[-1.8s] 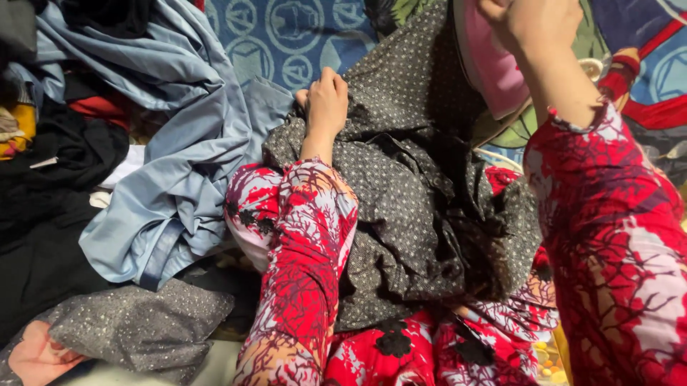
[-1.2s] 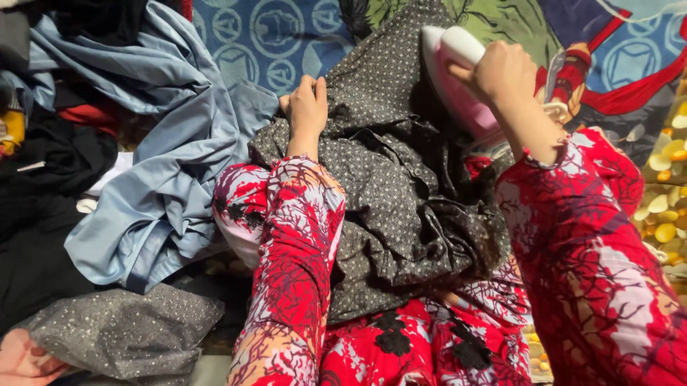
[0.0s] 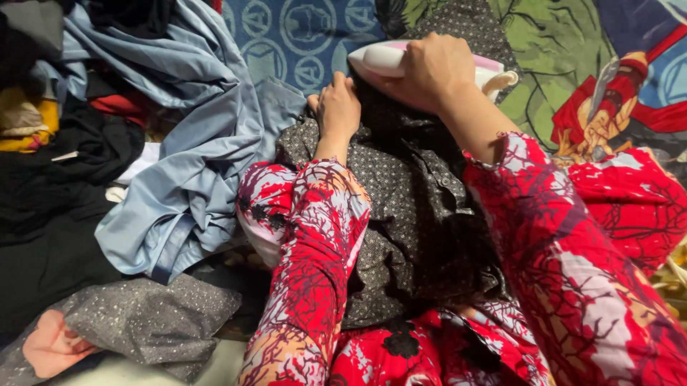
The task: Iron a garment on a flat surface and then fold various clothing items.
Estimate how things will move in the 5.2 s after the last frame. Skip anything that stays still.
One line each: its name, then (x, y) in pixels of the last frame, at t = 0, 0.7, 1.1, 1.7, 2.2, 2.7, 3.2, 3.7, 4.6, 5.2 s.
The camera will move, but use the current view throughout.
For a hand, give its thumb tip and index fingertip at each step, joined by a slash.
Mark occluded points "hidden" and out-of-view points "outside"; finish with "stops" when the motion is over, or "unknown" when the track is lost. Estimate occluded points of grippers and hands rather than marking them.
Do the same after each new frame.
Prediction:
pink and white iron: (424, 75) (449, 89) (424, 78) (498, 51) (472, 68) (422, 81) (425, 78) (464, 64) (477, 62) (423, 81)
right hand: (375, 79)/(417, 69) (411, 100)/(446, 88) (381, 77)/(421, 70) (483, 22)/(533, 16) (448, 49)/(498, 42) (390, 95)/(422, 76) (391, 80)/(424, 65) (443, 51)/(491, 39) (458, 52)/(505, 38) (385, 84)/(423, 69)

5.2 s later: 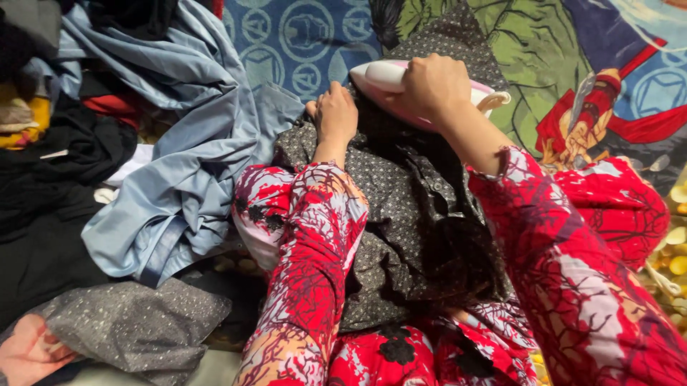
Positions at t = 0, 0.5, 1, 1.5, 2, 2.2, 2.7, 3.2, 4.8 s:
pink and white iron: (421, 94) (442, 112) (437, 95) (490, 59) (445, 93) (419, 96) (429, 82) (502, 54) outside
left hand: (346, 88)/(343, 92) (347, 89)/(344, 93) (347, 87)/(345, 92) (347, 86)/(345, 91) (347, 85)/(344, 88) (347, 84)/(344, 87) (346, 83)/(344, 87) (347, 80)/(344, 86) (559, 111)/(596, 59)
right hand: (384, 96)/(420, 83) (399, 116)/(433, 105) (399, 95)/(435, 82) (478, 37)/(530, 34) (428, 89)/(466, 75) (397, 103)/(431, 87) (409, 81)/(448, 67) (489, 16)/(535, 15) (589, 72)/(658, 60)

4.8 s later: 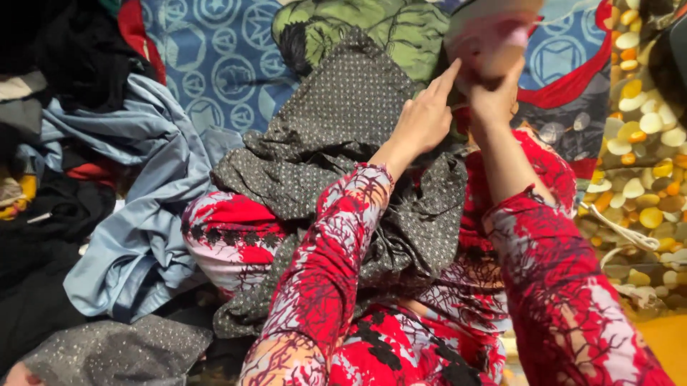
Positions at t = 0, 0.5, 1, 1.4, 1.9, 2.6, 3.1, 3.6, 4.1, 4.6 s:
pink and white iron: (492, 43) (474, 71) stops
dark gray dotted shirt: (338, 161) (357, 185) (327, 103) (316, 72) (304, 103) (295, 110) (223, 54) (294, 114) (262, 71) (213, 60)
left hand: (444, 108)/(451, 62) (308, 120)/(278, 94) (208, 29)/(141, 9) (245, 104)/(219, 110) (144, 125)/(135, 113) (211, 148)/(178, 155) (69, 90)/(58, 90) (195, 195)/(203, 191) (106, 105)/(107, 93) outside/(66, 61)
right hand: (461, 73)/(509, 52) (385, 178)/(403, 163) unknown

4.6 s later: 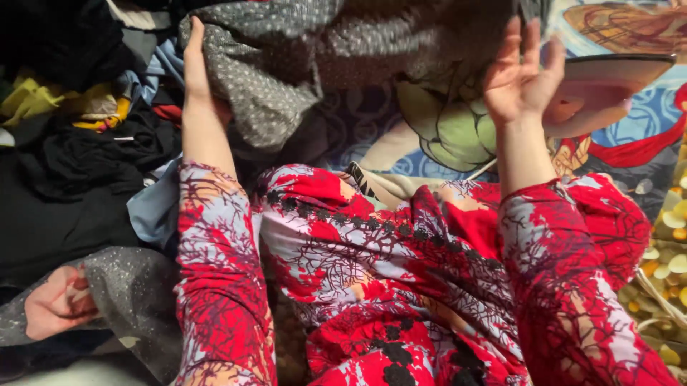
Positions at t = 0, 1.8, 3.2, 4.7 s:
dark gray dotted shirt: (343, 48) outside (380, 88) (396, 26)
left hand: (193, 18)/(240, 22) outside (335, 106)/(334, 92) (194, 34)/(184, 53)
right hand: (535, 41)/(502, 43) outside (477, 118)/(500, 101) (637, 54)/(625, 30)

